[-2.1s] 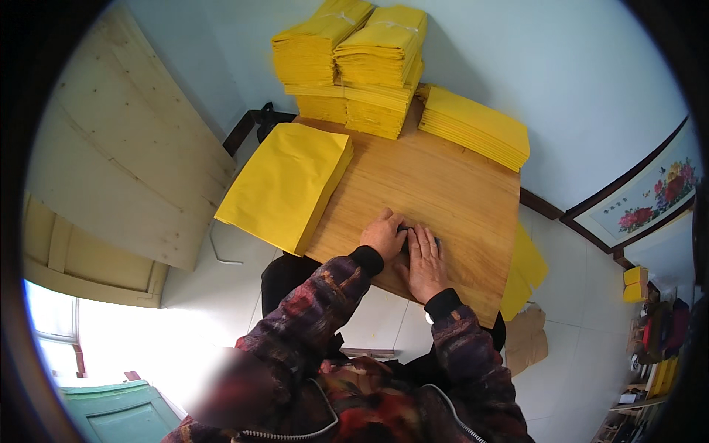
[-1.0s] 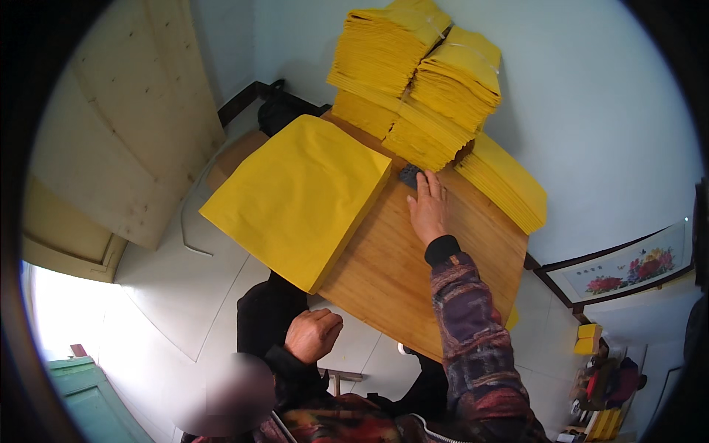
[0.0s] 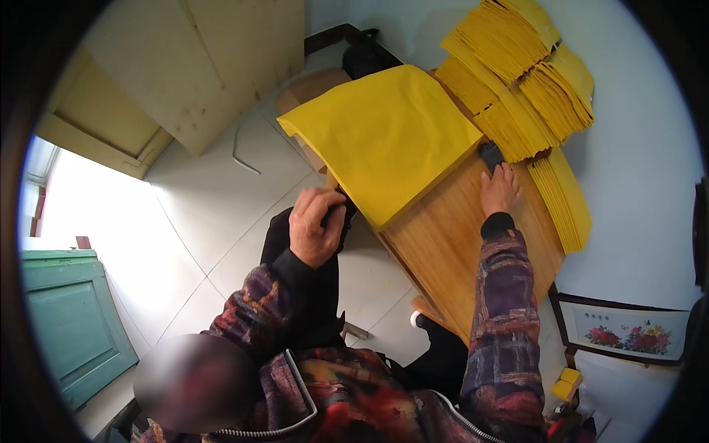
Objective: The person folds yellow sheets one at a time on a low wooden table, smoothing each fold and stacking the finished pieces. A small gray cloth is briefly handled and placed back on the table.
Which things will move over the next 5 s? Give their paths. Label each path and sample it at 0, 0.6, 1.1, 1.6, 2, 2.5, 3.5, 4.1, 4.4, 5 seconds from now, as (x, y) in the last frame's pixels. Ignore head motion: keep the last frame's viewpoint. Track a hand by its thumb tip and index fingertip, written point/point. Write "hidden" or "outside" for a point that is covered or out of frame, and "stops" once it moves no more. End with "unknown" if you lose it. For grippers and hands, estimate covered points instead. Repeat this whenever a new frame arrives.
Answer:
bunch of unfolded yellow sheets: (388, 138) (388, 138) (388, 138) (381, 135) (379, 131) (378, 130) (379, 132) (380, 125) stops
left hand: (338, 208)/(339, 201) (342, 204)/(358, 182) (332, 197)/(358, 172) (336, 197)/(357, 176) (357, 196)/(359, 179) (359, 183)/(362, 176) (359, 190)/(362, 177) (358, 180)/(362, 167) (358, 176)/(362, 164) (360, 174)/(367, 161)
right hand: (484, 177)/(499, 165) (409, 224)/(405, 199) (404, 218)/(394, 195) (406, 207)/(403, 200) (415, 188)/(416, 184) (430, 189)/(434, 177) (406, 203)/(409, 196) (409, 175)/(410, 169) (419, 213)/(419, 192) (409, 215)/(396, 188)

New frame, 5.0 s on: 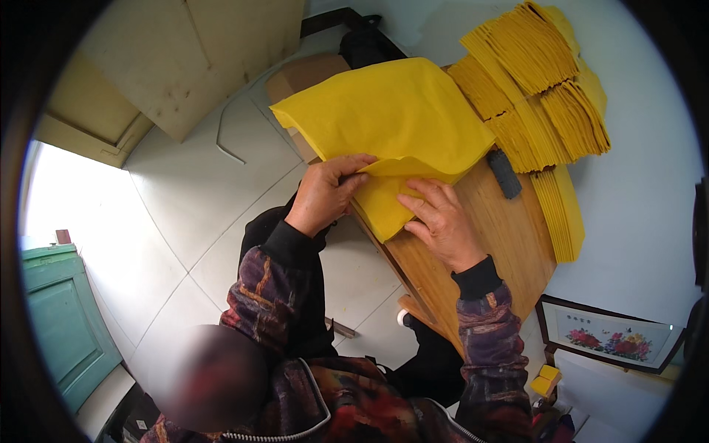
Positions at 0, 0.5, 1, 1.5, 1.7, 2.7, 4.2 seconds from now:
right hand: (413, 225)/(403, 196) (418, 212)/(416, 203) (417, 208)/(420, 201) (419, 207)/(433, 177) (416, 211)/(418, 204) (420, 208)/(441, 181) (419, 210)/(419, 204)

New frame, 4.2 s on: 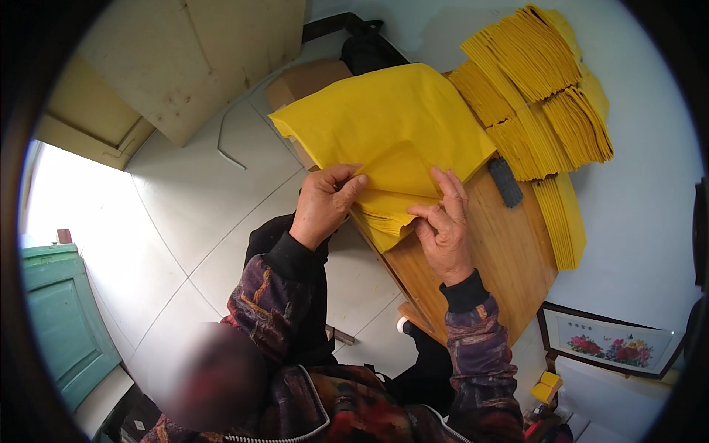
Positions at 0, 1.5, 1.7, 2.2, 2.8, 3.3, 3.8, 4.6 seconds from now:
left hand: (365, 179)/(364, 177) (353, 201)/(369, 189) (352, 202)/(369, 190) (362, 195)/(371, 184) (363, 181)/(364, 176) (362, 182)/(366, 177) (354, 182)/(360, 175) (361, 179)/(365, 174)
right hand: (418, 220)/(418, 214) (417, 218)/(423, 215) (418, 217)/(422, 214) (416, 219)/(421, 211) (415, 218)/(415, 215) (415, 221)/(421, 217) (490, 194)/(497, 182) (412, 239)/(409, 223)

